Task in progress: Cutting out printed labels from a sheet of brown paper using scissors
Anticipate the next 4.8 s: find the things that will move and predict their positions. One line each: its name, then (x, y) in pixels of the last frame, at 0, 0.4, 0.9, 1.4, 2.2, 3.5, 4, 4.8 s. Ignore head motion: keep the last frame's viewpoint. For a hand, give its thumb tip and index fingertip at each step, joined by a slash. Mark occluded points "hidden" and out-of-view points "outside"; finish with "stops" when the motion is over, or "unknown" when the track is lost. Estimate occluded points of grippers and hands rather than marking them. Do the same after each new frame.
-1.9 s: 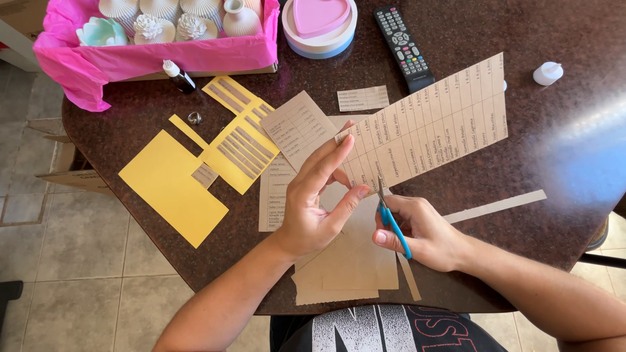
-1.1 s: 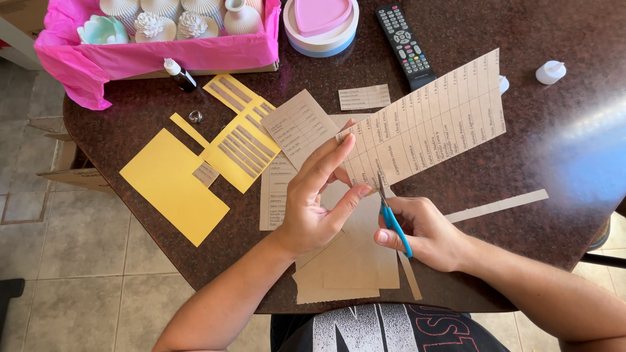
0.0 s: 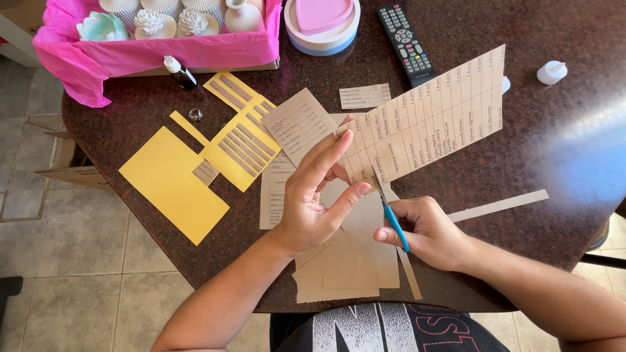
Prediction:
long brown printed label sheet: (430, 119) (421, 124) (393, 142) (393, 143) (390, 143) (406, 152) (400, 158) (431, 158)
left hand: (364, 183)/(346, 133) (354, 175)/(340, 127) (360, 179)/(350, 133) (360, 179)/(348, 130) (360, 181)/(348, 132) (374, 195)/(367, 147) (379, 201)/(374, 151) (370, 198)/(357, 147)
right hand: (375, 232)/(397, 238) (374, 238)/(399, 243) (374, 242)/(397, 245) (373, 239)/(394, 244) (373, 238)/(395, 244) (377, 239)/(394, 245) (377, 239)/(397, 244) (379, 247)/(405, 250)

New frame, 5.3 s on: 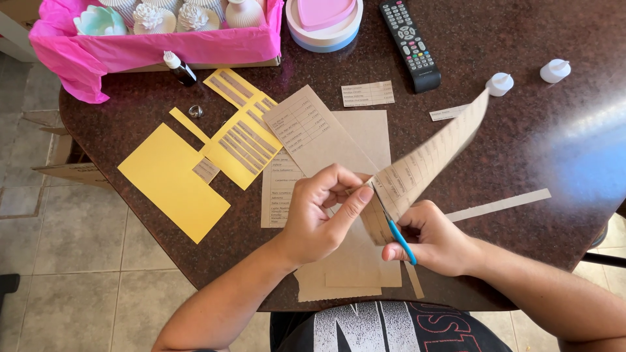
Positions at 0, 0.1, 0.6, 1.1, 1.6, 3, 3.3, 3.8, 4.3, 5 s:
blue-handled scissors: (391, 224) (391, 224) (392, 225) (392, 225) (397, 222) (454, 189) (424, 188) (401, 210) (414, 192) (387, 228)
long brown printed label sheet: (430, 159) (431, 162) (434, 161) (434, 163) (466, 193) (396, 171) (407, 224) (400, 196) stops
small brown three-line label piece: hidden hidden hidden hidden (381, 221) (371, 186) (353, 202) (391, 218) (372, 202) (339, 179)
left hand: (370, 189)/(367, 196) (371, 189)/(367, 197) (368, 191)/(365, 199) (369, 193)/(365, 201) (379, 198)/(377, 198) (375, 193)/(372, 189) (369, 216)/(353, 217) (390, 220)/(398, 207) (379, 213)/(378, 205) (359, 185)/(362, 187)
right hand: (379, 255)/(406, 253) (380, 256)/(406, 251) (379, 254)/(407, 251) (380, 253)/(408, 251) (392, 250)/(406, 254) (409, 207)/(421, 184) (394, 197)/(409, 187) (393, 244)/(394, 229) (393, 211)/(397, 197) (393, 266)/(381, 249)

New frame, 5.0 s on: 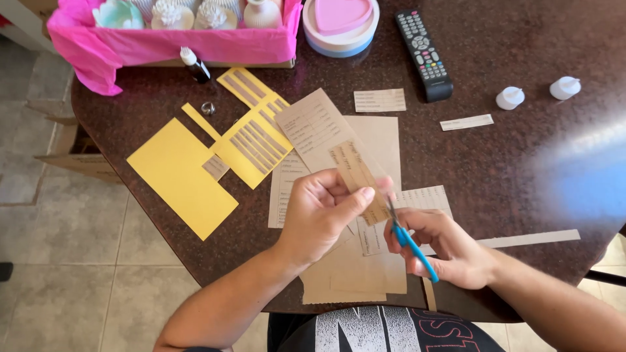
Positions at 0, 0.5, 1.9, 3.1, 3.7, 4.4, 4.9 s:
small brown three-line label piece: (360, 182) (361, 185) (359, 184) (363, 191) (363, 190) (368, 195) (368, 194)
left hand: (380, 188)/(382, 190) (373, 195)/(376, 194) (371, 193)/(379, 189) (371, 195)/(366, 202) (371, 194)/(365, 203) (376, 200)/(373, 202) (375, 198)/(374, 202)
right hand: (409, 271)/(393, 254) (406, 256)/(401, 253) (403, 253)/(407, 257) stops

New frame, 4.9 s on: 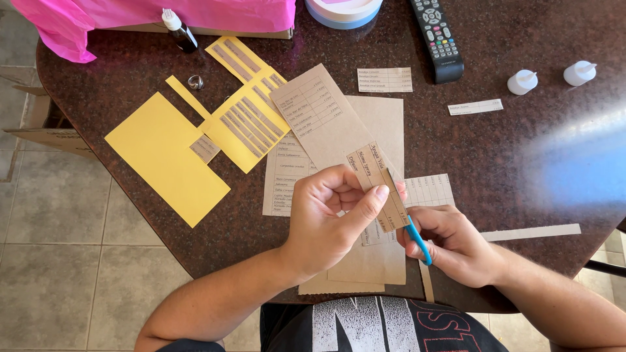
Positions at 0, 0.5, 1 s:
blue-handled scissors: (411, 225) (450, 182) (456, 168)
small brown three-line label piece: (379, 187) (379, 180) (402, 189)
left hand: (386, 192)/(384, 195) (385, 186)/(375, 199) (411, 188)/(412, 182)
right hand: (410, 247)/(412, 252) (448, 186)/(443, 197) (418, 175)/(442, 163)

